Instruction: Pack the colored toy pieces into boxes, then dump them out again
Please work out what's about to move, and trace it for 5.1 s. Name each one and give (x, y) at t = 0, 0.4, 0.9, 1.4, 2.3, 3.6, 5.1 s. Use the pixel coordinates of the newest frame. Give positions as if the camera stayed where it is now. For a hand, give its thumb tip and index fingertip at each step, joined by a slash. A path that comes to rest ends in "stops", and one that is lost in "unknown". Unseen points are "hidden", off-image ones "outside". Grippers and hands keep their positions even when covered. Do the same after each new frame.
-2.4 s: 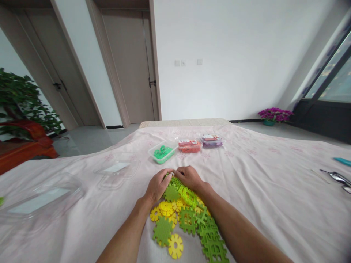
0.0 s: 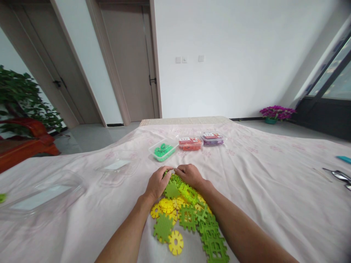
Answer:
pile of lime green and yellow toy pieces: (184, 206) (184, 205) (183, 205) (183, 204) (185, 205) (170, 190) (163, 183)
left hand: (170, 172)/(174, 169) (170, 172)/(174, 169) (164, 170)/(166, 168) (157, 167)/(161, 166) (182, 183)/(186, 173) (205, 210)/(206, 196) (190, 189)/(195, 185)
right hand: (176, 169)/(180, 177) (177, 168)/(181, 176) (184, 163)/(180, 166) (181, 171)/(178, 169) (192, 155)/(187, 158) (192, 157)/(189, 159) (187, 146)/(187, 145)

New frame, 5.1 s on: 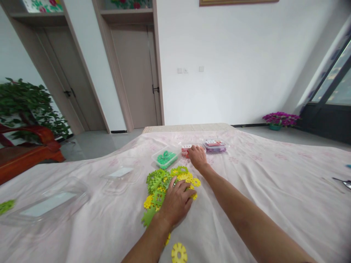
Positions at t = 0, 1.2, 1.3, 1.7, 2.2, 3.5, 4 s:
pile of lime green and yellow toy pieces: (166, 191) (163, 205) stops
clear box for orange pieces: (190, 152) (196, 181) (202, 181) (202, 181) (201, 179) (201, 188) (186, 177)
clear lid with red and white label: (189, 147) (196, 176) (202, 173) (203, 173) (202, 172) (215, 176) (213, 175)
bunch of orange toy pieces: (187, 153) (196, 183) hidden hidden hidden (201, 184) (185, 181)
left hand: (193, 199)/(198, 194) (183, 185)/(182, 178) (185, 188)/(188, 186) (186, 189)/(190, 185) (188, 196)/(197, 186) (196, 198)/(195, 203) (166, 181)/(173, 188)
right hand: (189, 154)/(189, 153) (202, 183)/(194, 182) (193, 183)/(190, 176) (191, 189)/(190, 175) (198, 186)/(191, 173) (226, 169)/(220, 170) (224, 170)/(219, 170)

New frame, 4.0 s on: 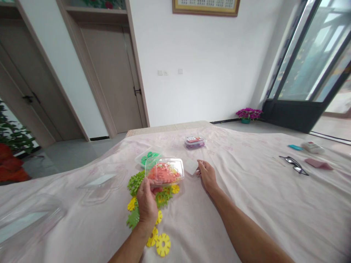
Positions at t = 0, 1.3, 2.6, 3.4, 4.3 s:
clear box for orange pieces: (165, 172) (172, 180) (163, 182) (130, 150) (126, 153)
clear lid with red and white label: (191, 167) (194, 151) (172, 173) (129, 148) (126, 152)
clear plastic lid with white label: (100, 180) (100, 180) (100, 180) (100, 180) (81, 184)
left hand: (147, 178)/(154, 184) (175, 190)/(175, 193) (166, 188)/(168, 188) (131, 155)/(133, 155) (111, 170)/(114, 166)
right hand: (200, 161)/(197, 162) (206, 153)/(207, 147) (190, 158)/(182, 154) (189, 169)/(185, 169) (189, 170)/(185, 170)

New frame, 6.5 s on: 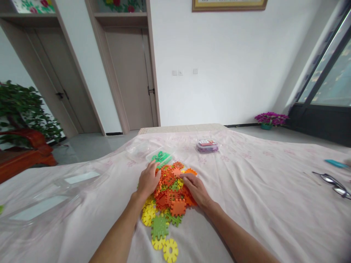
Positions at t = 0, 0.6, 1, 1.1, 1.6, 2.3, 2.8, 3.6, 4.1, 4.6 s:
bunch of orange toy pieces: (174, 190) (175, 206) stops
clear box for green pieces: (161, 159) (161, 159) (161, 159) (161, 159) (164, 163) (174, 173) (178, 172) (180, 174) (181, 174) (178, 177)
bunch of bright green toy discs: (161, 159) (161, 159) (161, 159) (161, 159) (165, 164) (174, 175) (177, 175) (178, 176) stops
left hand: (158, 170)/(160, 164) (157, 168)/(149, 159) (159, 165)/(150, 155) (158, 164)/(151, 156) (155, 162)/(151, 161) (160, 164)/(161, 162) (177, 177)/(165, 152) (181, 182)/(170, 154) (183, 186)/(176, 159) (176, 166)/(159, 156)
right hand: (184, 177)/(179, 177) (184, 180)/(179, 179) (184, 180)/(179, 180) (184, 180)/(179, 180) (186, 178)/(182, 178) (197, 172)/(191, 165) (194, 174)/(191, 179) (196, 173)/(193, 181) (197, 174)/(193, 175) (190, 179)/(184, 174)

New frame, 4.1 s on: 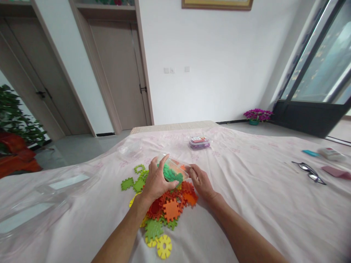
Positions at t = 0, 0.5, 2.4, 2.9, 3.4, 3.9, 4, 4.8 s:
clear box for green pieces: (173, 171) (170, 174) (168, 171) (156, 170) (153, 177) (150, 160) (149, 160) (148, 157)
bunch of bright green toy discs: (172, 174) (171, 175) (169, 171) (156, 170) (155, 180) (164, 189) stops
left hand: (175, 183)/(168, 156) (168, 164)/(151, 154) (165, 171)/(158, 156) (150, 164)/(148, 155) (148, 170)/(148, 155) (150, 163)/(151, 150) (150, 162)/(151, 150) (148, 160)/(147, 148)
right hand: (189, 170)/(185, 171) (182, 175)/(177, 171) (194, 165)/(193, 166) stops

